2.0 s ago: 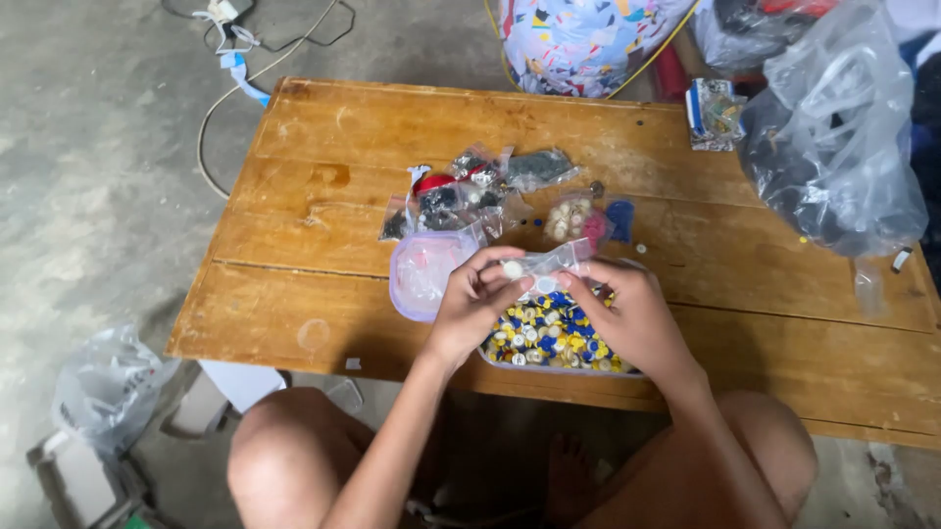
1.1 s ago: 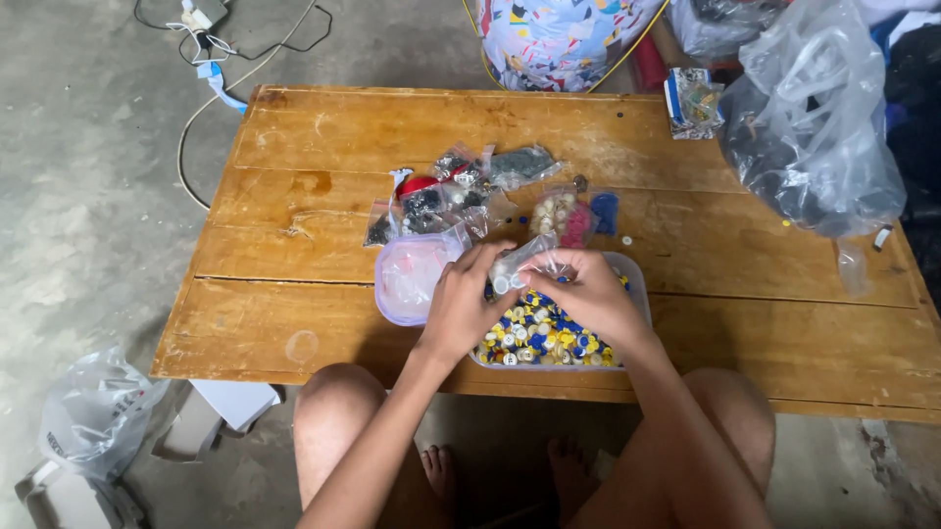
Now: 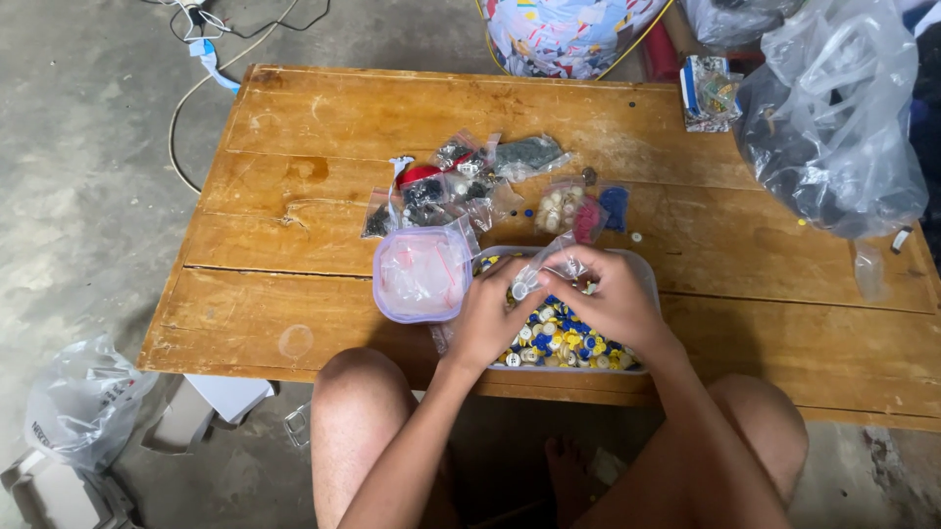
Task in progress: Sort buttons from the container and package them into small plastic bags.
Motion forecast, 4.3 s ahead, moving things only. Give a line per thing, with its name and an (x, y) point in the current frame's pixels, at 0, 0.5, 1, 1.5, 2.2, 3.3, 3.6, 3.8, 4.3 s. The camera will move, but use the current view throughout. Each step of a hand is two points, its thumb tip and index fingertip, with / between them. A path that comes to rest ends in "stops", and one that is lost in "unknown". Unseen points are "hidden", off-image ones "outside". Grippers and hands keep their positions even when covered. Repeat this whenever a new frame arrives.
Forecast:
small clear zip bag: (538, 269) (513, 278) (521, 276) (528, 278) (515, 281) (510, 272) (516, 275) (522, 277) (527, 279)
left hand: (547, 287)/(545, 269) (526, 291)/(521, 283) (541, 286)/(535, 256) (552, 288)/(535, 272) (504, 271)/(535, 279) (507, 267)/(529, 276) (522, 273)/(533, 263) (542, 286)/(533, 258) (545, 283)/(540, 256)
right hand: (545, 280)/(542, 260) (526, 271)/(518, 263) (575, 295)/(618, 282) (546, 282)/(548, 273) (578, 303)/(582, 297) (551, 315)/(549, 309) (551, 323)/(552, 315) (558, 295)/(555, 293) (581, 254)/(575, 249)

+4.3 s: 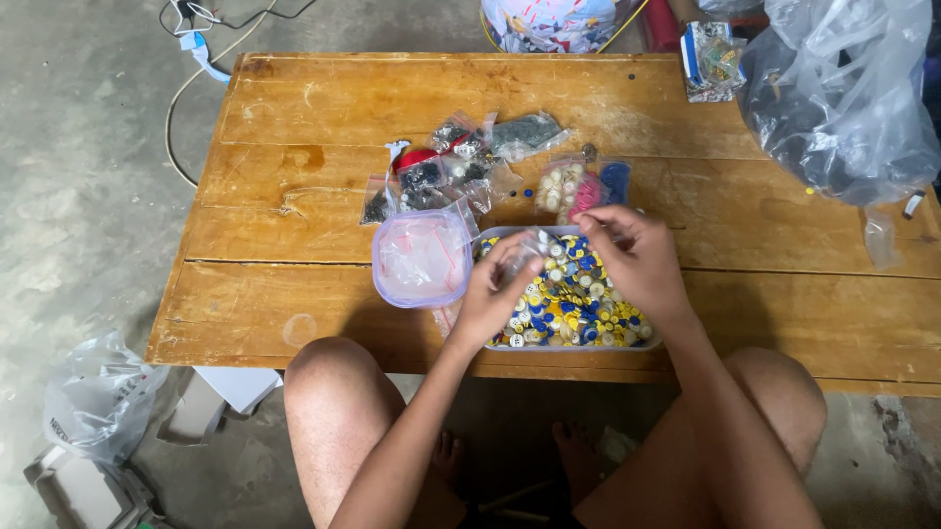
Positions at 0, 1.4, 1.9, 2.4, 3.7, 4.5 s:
small clear zip bag: (525, 256) (503, 246) (512, 245) (517, 248) (502, 244) (505, 252)
left hand: (543, 259)/(538, 232) (492, 235)/(520, 232) (505, 239)/(525, 238) (513, 244)/(529, 248) (492, 233)/(518, 238) (487, 231)/(525, 234)
right hand: (579, 227)/(572, 223) (554, 299)/(547, 281) (558, 286)/(563, 279) (559, 310)/(577, 292) (549, 276)/(552, 255) (568, 255)/(557, 247)

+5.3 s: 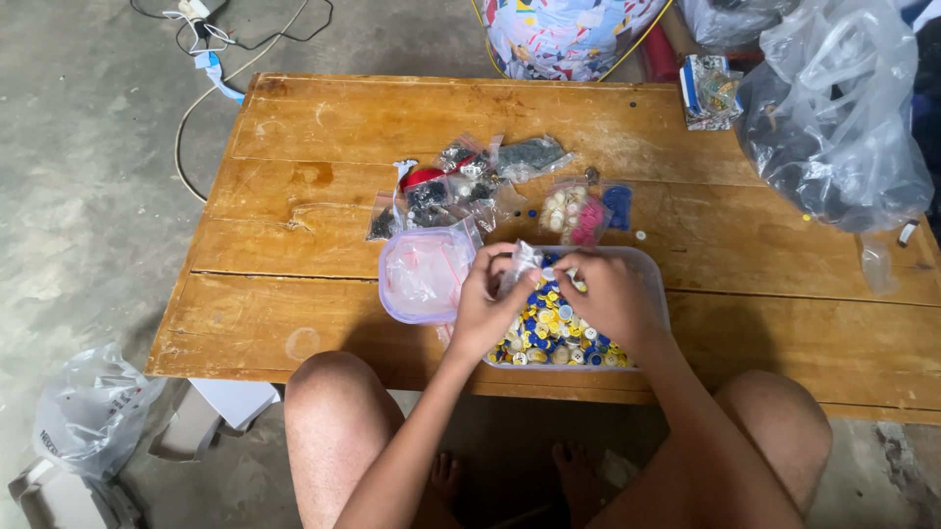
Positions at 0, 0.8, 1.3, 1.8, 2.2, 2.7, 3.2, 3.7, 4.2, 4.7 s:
small clear zip bag: (519, 267) (518, 276) (499, 282) (490, 278) (486, 277) (509, 267) (508, 270) (515, 272) stops
left hand: (539, 273)/(519, 248) (546, 275)/(543, 264) (513, 255)/(518, 256) (487, 245)/(503, 240) (467, 254)/(497, 242) (505, 257)/(513, 243) (494, 250)/(521, 247) (506, 254)/(524, 259) (511, 257)/(530, 258) (515, 260)/(527, 261)
right hand: (556, 276)/(556, 277) (579, 254)/(573, 248) (570, 295)/(573, 292) (569, 288)/(567, 276) (572, 295)/(563, 282) (586, 280)/(579, 270) (576, 280)/(559, 273) (589, 297)/(591, 294) (577, 283)/(557, 284) (608, 298)/(608, 278)

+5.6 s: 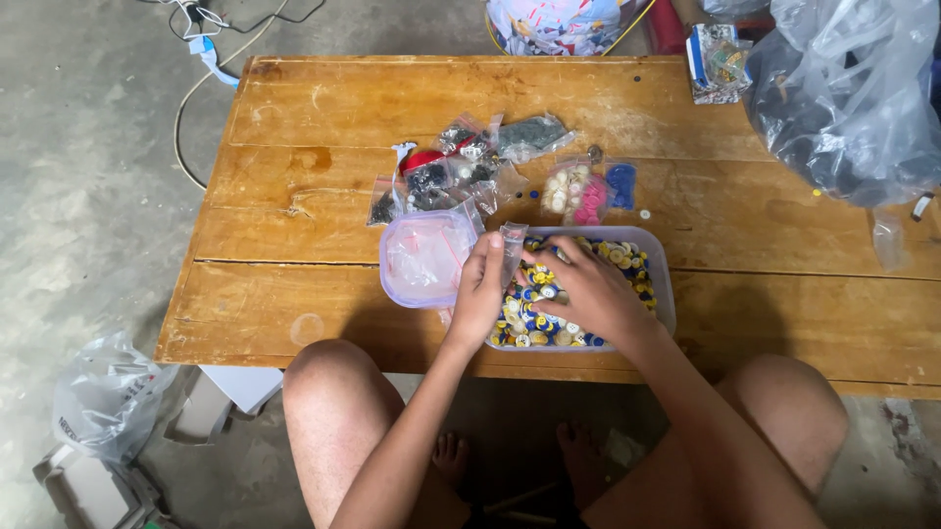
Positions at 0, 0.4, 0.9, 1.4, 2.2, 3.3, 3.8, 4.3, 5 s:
small clear zip bag: (510, 254) (498, 259) (496, 245) (497, 251) (504, 257) (532, 278) (516, 265) (503, 254) (532, 279)
left hand: (492, 237)/(519, 241) (475, 232)/(520, 239) (507, 257)/(508, 225) (501, 244)/(511, 229) (488, 232)/(521, 233) (538, 242)/(560, 254) (505, 229)/(538, 240) (502, 234)/(524, 224) (544, 247)/(561, 267)
right hand: (534, 309)/(533, 264) (552, 294)/(543, 264) (584, 282)/(588, 271) (560, 303)/(565, 288) (574, 276)/(577, 264) (556, 246)/(551, 237) (537, 301)/(546, 280) (570, 276)/(569, 265) (548, 263)/(549, 251)

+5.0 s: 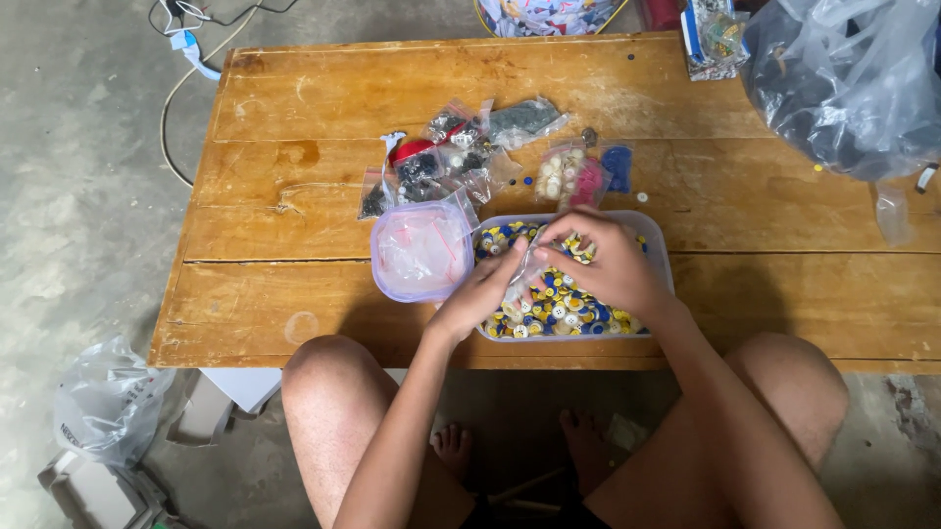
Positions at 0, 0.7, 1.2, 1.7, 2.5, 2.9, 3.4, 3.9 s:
small clear zip bag: (523, 269) (493, 253) (467, 246) (460, 246) (467, 247) (499, 252) (516, 253) (495, 251)
round white button: hidden hidden hidden hidden (525, 271) (537, 241) (541, 236) hidden
left hand: (534, 236)/(553, 255) (509, 242)/(512, 236) (445, 215)/(494, 229) (426, 210)/(487, 218) (440, 215)/(499, 237) (486, 227)/(518, 227) (543, 271)/(526, 225) (469, 220)/(524, 230)
right hand: (539, 251)/(539, 240) (516, 313)/(516, 291) (534, 294)/(527, 282) (535, 266)/(527, 255) (527, 277)/(521, 273) (547, 251)/(543, 237) (563, 241)/(553, 242) (552, 236)/(547, 232)

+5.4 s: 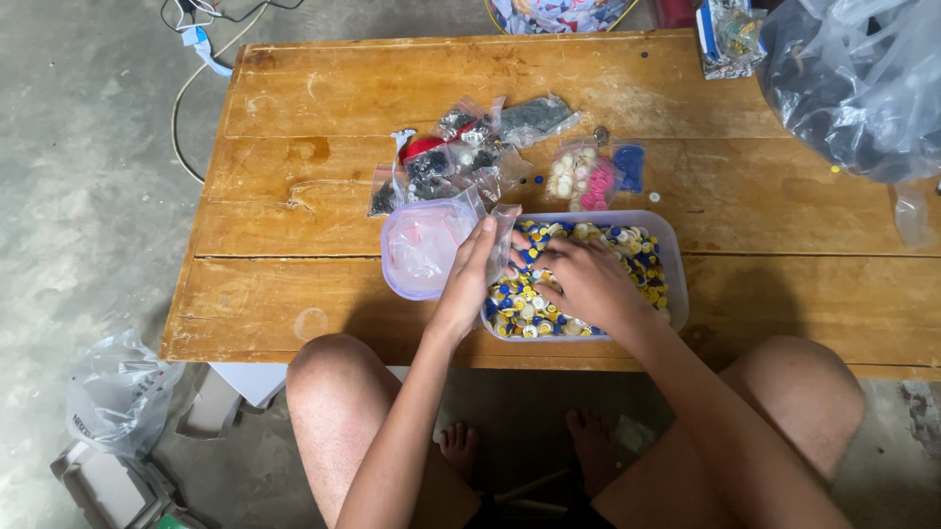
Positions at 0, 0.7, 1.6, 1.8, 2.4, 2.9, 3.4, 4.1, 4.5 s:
small clear zip bag: (500, 241) (507, 243) (533, 258) (534, 256) (528, 243) (511, 245) (525, 260) (503, 249) (501, 247)
round white button: hidden hidden hidden hidden hidden (568, 260) (571, 222) hidden hidden
left hand: (487, 220)/(519, 210) (498, 223)/(524, 214) (562, 278)/(549, 226) (561, 276)/(549, 224) (542, 248)/(544, 218) (502, 222)/(530, 220) (518, 228)/(552, 234) (504, 227)/(521, 202) (501, 225)/(520, 211)
right hand: (541, 287)/(540, 267) (561, 294)/(557, 283) (571, 233)/(567, 218) (571, 237)/(567, 221) (587, 217)/(573, 205) (573, 268)/(571, 259) (581, 223)/(572, 208) (570, 257)/(556, 233) (569, 247)/(569, 249)

